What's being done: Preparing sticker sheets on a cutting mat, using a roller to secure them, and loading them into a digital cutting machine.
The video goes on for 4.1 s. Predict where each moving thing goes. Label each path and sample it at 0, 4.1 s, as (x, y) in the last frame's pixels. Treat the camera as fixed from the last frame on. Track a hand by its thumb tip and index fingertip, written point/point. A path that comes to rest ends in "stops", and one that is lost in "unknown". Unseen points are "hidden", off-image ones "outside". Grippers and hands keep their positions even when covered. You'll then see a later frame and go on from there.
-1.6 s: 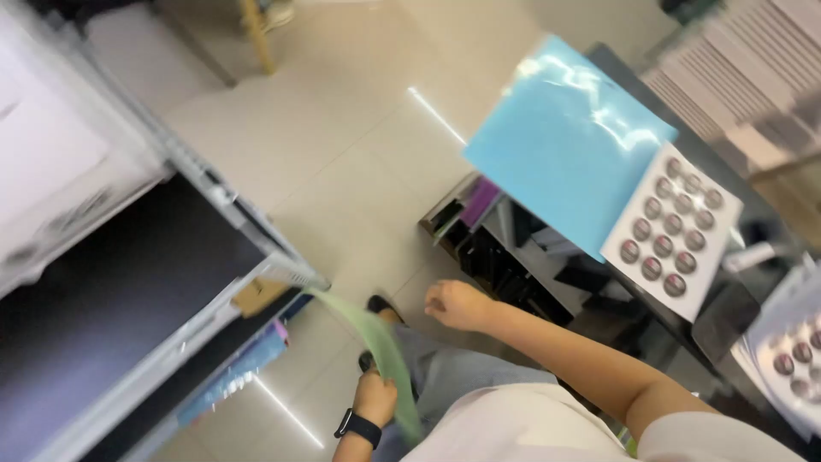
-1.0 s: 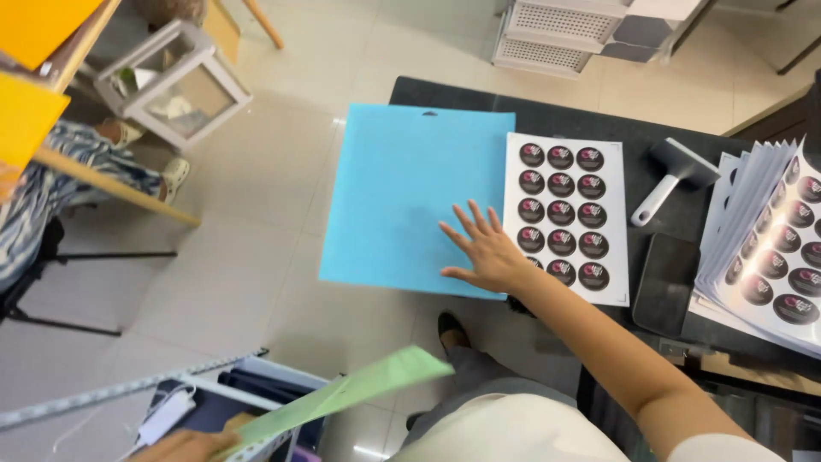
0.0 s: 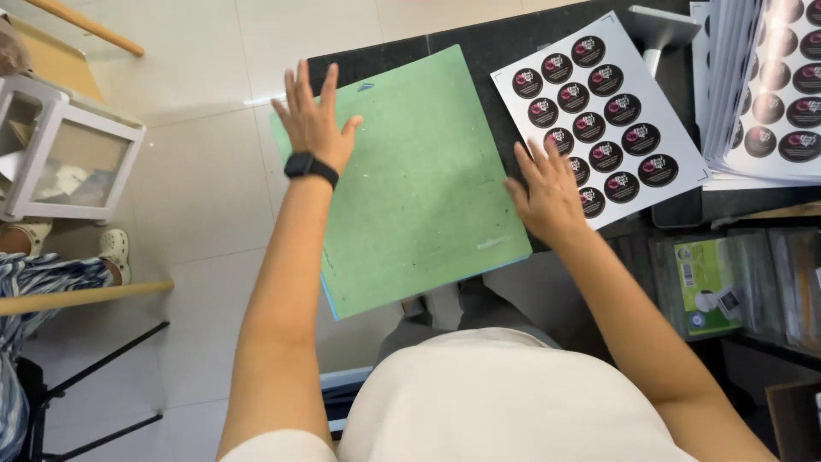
left hand: (353, 127)/(330, 82) (401, 91)/(396, 95)
right hand: (505, 186)/(514, 152) (791, 155)/outside

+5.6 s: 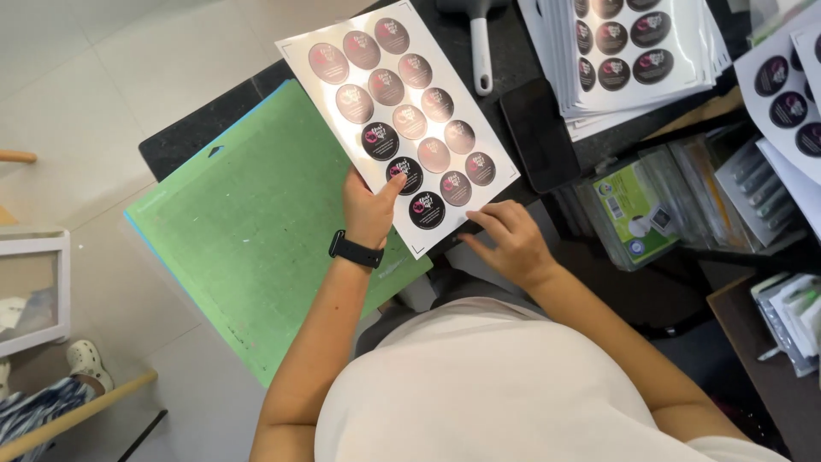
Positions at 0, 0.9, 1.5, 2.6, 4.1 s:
sheet of round black stickers: (400, 126) (407, 138) (418, 141) (422, 143) (437, 160)
left hand: (407, 176)/(381, 152) (419, 191)/(391, 170) (421, 190)/(363, 164) (475, 225)/(472, 185) (399, 123)/(368, 96)
right hand: (465, 227)/(470, 212) (475, 225)/(479, 219) (475, 226)/(477, 226) (516, 203)/(516, 204) (369, 85)/(358, 73)

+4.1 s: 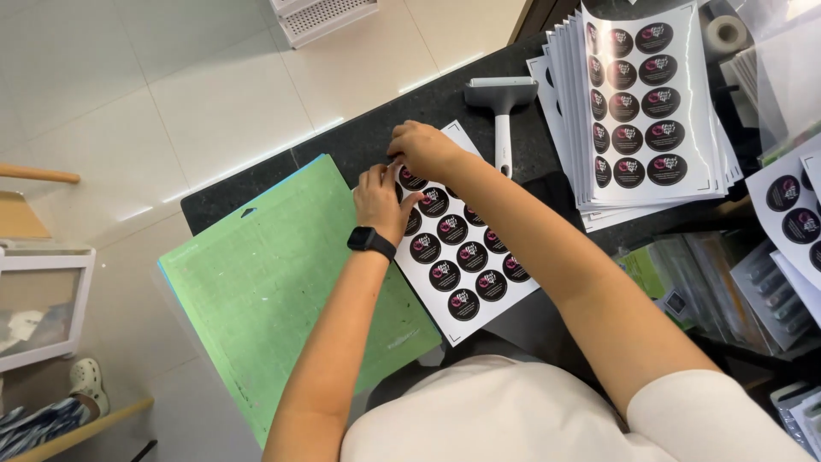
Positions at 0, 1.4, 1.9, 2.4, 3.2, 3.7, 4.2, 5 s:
left hand: (423, 196)/(397, 170) (491, 171)/(485, 145) (599, 162)/(581, 145) (618, 286)/(615, 266) outside outside outside outside
right hand: (398, 158)/(390, 147) (631, 238)/(632, 231) (625, 237)/(659, 236) (644, 416)/(666, 396) outside outside outside outside

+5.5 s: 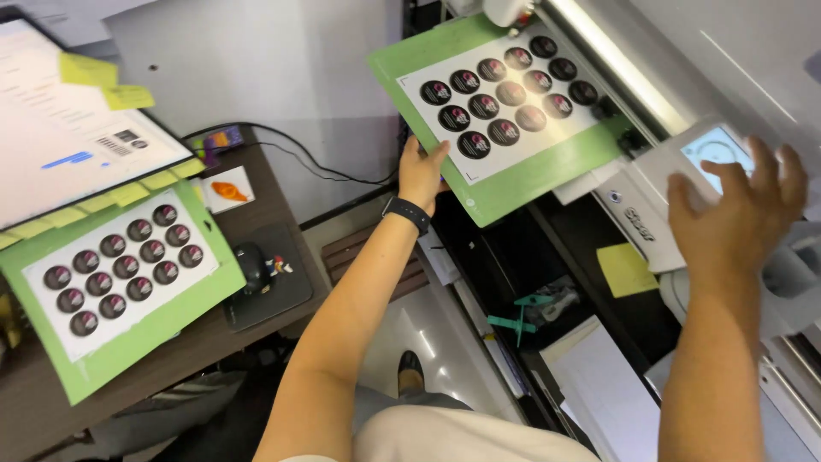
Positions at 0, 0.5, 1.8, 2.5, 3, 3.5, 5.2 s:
green mat with sticker sheet: (503, 103) (459, 120) outside (119, 293) stops
green mat with sticker sheet: (122, 269) (122, 269) (248, 261) (383, 240) (403, 144) (437, 127) (463, 123)
left hand: (444, 143)/(440, 133) (377, 168)/(365, 152) outside (167, 321)/(178, 298) (346, 177)/(342, 148) (380, 155)/(370, 129) (468, 95)/(417, 54)
right hand: (685, 171)/(709, 172) (597, 155)/(597, 160) (339, 262)/(342, 248) (500, 296)/(499, 288) (631, 157)/(671, 163) outside unknown

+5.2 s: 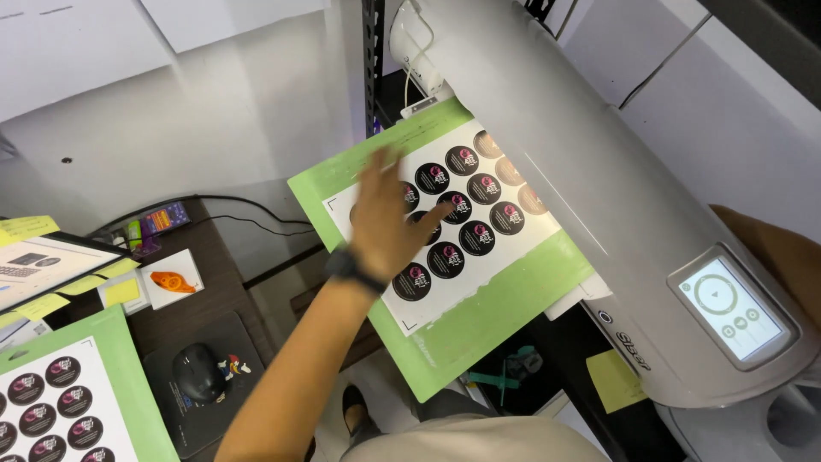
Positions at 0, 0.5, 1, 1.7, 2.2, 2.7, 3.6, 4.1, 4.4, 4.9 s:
green mat with sticker sheet: (443, 231) (440, 234) (442, 233) (452, 223) (449, 217) (449, 214) (530, 167) stops
cutting machine lid: hidden hidden (602, 194) (695, 141) (748, 184) stops
left hand: (447, 201)/(387, 154) (498, 170)/(440, 112) (499, 166)/(440, 110) (430, 223)/(399, 171) (390, 326)/(377, 306) (409, 350)/(425, 339) (374, 352)/(402, 359) (380, 353)/(405, 360) (387, 354)/(410, 362) (398, 355)/(421, 366)

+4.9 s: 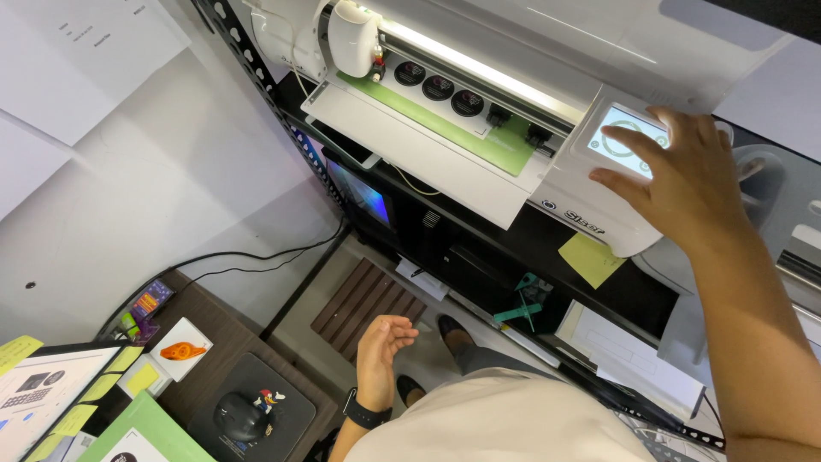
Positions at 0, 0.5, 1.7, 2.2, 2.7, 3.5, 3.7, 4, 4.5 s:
left hand: (384, 323)/(411, 324) (392, 324)/(419, 327) (417, 362)/(438, 371) (467, 405)/(484, 408) (509, 439)/(527, 441) stops
right hand: (598, 179)/(609, 132) (598, 180)/(608, 130) (593, 172)/(630, 122) (595, 170)/(632, 119) (590, 168)/(629, 124) (599, 173)/(643, 144) (598, 172)/(642, 152) (602, 171)/(656, 126) (605, 170)/(632, 118)

